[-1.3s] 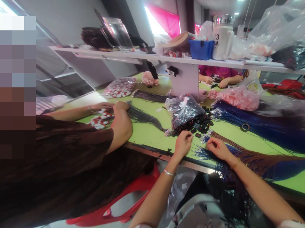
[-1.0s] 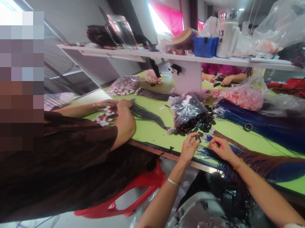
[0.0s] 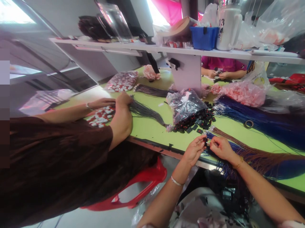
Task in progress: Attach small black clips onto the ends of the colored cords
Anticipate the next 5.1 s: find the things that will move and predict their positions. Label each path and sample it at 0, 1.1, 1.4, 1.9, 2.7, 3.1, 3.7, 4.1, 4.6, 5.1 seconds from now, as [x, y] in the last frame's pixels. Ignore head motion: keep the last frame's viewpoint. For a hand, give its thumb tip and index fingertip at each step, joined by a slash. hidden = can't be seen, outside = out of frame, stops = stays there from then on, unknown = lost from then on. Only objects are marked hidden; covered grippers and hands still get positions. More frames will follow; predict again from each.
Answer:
left hand: [206, 143]/[206, 136] [207, 146]/[206, 141] [209, 143]/[208, 138] [209, 142]/[208, 139] [209, 142]/[208, 134] [209, 142]/[208, 135] [209, 142]/[208, 135] [210, 142]/[208, 136] [210, 140]/[202, 131] [212, 141]/[210, 137]
right hand: [211, 145]/[212, 148] [218, 136]/[217, 136] [220, 136]/[219, 137] [219, 136]/[219, 137] [212, 131]/[212, 132] [215, 142]/[217, 145] [214, 144]/[214, 145] [213, 144]/[212, 146] [224, 132]/[224, 132] [227, 129]/[226, 130]

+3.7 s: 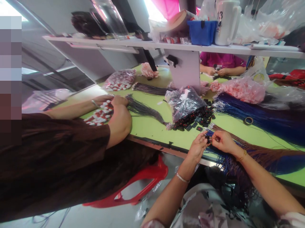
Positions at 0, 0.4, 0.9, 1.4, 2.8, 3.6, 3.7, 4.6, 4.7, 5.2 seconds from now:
small black clip: hidden hidden hidden hidden hidden hidden hidden [190, 133] [196, 136] [204, 139]
left hand: [209, 139]/[207, 132] [210, 140]/[207, 134] [209, 137]/[202, 129] [211, 138]/[209, 134] [213, 140]/[211, 136] [245, 187]/[249, 180] [223, 162]/[228, 159] [192, 134]/[191, 131] [198, 135]/[198, 130] [204, 137]/[206, 134]
right hand: [213, 141]/[214, 142] [212, 141]/[212, 143] [224, 129]/[224, 129] [226, 126]/[226, 127] [215, 139]/[216, 142] [210, 145]/[212, 144] [211, 145]/[211, 144] [208, 138]/[208, 140] [208, 138]/[209, 141] [209, 140]/[212, 144]

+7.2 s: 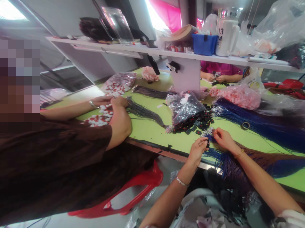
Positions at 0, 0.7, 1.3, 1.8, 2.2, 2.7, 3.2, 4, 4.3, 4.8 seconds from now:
left hand: [208, 141]/[208, 139] [207, 141]/[207, 139] [207, 142]/[206, 139] [209, 142]/[206, 141] [210, 141]/[208, 139] [211, 141]/[210, 139] [210, 141]/[209, 139] [212, 142]/[210, 140] [211, 142]/[210, 140] [232, 171]/[238, 168]
right hand: [214, 135]/[215, 136] [213, 145]/[213, 146] [211, 145]/[212, 147] [210, 146]/[211, 148] [222, 134]/[222, 134] [223, 131]/[224, 133] [215, 141]/[215, 141] [214, 144]/[215, 145] [215, 144]/[215, 145] [216, 145]/[217, 149]

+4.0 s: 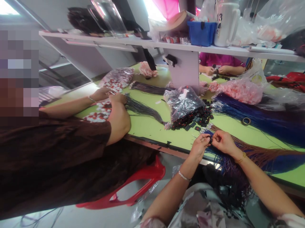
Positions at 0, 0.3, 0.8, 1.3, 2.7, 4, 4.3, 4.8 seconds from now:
small black clip: hidden hidden hidden hidden [203, 140] [202, 148] [203, 144] [205, 143]
left hand: [211, 138]/[209, 136] [211, 138]/[209, 136] [231, 167]/[237, 164] [201, 132]/[206, 128] [204, 139]/[204, 135] [205, 149]/[204, 146] [204, 144]/[203, 141] [205, 141]/[204, 138]
right hand: [214, 140]/[215, 141] [214, 140]/[214, 141] [216, 141]/[216, 145] [213, 142]/[213, 145] [209, 142]/[211, 145] [211, 137]/[212, 138] [207, 138]/[207, 140] [212, 144]/[213, 146]

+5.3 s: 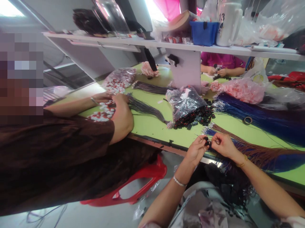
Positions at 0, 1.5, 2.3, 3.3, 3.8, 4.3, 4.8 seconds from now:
left hand: [207, 141]/[206, 137] [210, 139]/[208, 136] [209, 136]/[209, 132] [213, 138]/[211, 136] [244, 184]/[250, 175] [191, 130]/[193, 130] [194, 133]/[194, 129]
right hand: [213, 143]/[214, 144] [226, 124]/[226, 126] [217, 138]/[217, 139] [215, 137]/[216, 140] [216, 141]/[215, 143] [214, 138]/[214, 139] [202, 131]/[203, 134]

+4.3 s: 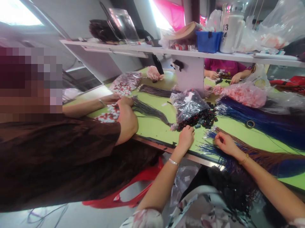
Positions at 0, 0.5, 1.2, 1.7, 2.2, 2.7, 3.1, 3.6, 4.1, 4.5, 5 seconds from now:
small black clip: hidden [198, 136] [203, 141] [204, 143] [204, 144] [201, 147] [203, 145] [206, 144] [206, 144] [207, 145] [209, 145]
thin blue cord: hidden [231, 151] [233, 157] [233, 159] [233, 160] hidden hidden hidden hidden hidden hidden
left hand: [193, 132]/[195, 133] [197, 136]/[197, 132] [202, 139]/[203, 136] [204, 140]/[203, 139] [205, 142]/[203, 140] [202, 146]/[202, 143] [204, 143]/[203, 141] [205, 143]/[205, 139] [205, 142]/[205, 139] [209, 143]/[207, 140] [210, 144]/[208, 141]
right hand: [217, 141]/[216, 142] [205, 134]/[206, 137] [209, 143]/[208, 145] [208, 145]/[207, 146] [208, 144]/[208, 146] [215, 140]/[216, 141] [211, 137]/[211, 139] [212, 144]/[213, 147] [212, 144]/[214, 148] [211, 144]/[212, 148] [221, 134]/[221, 136]

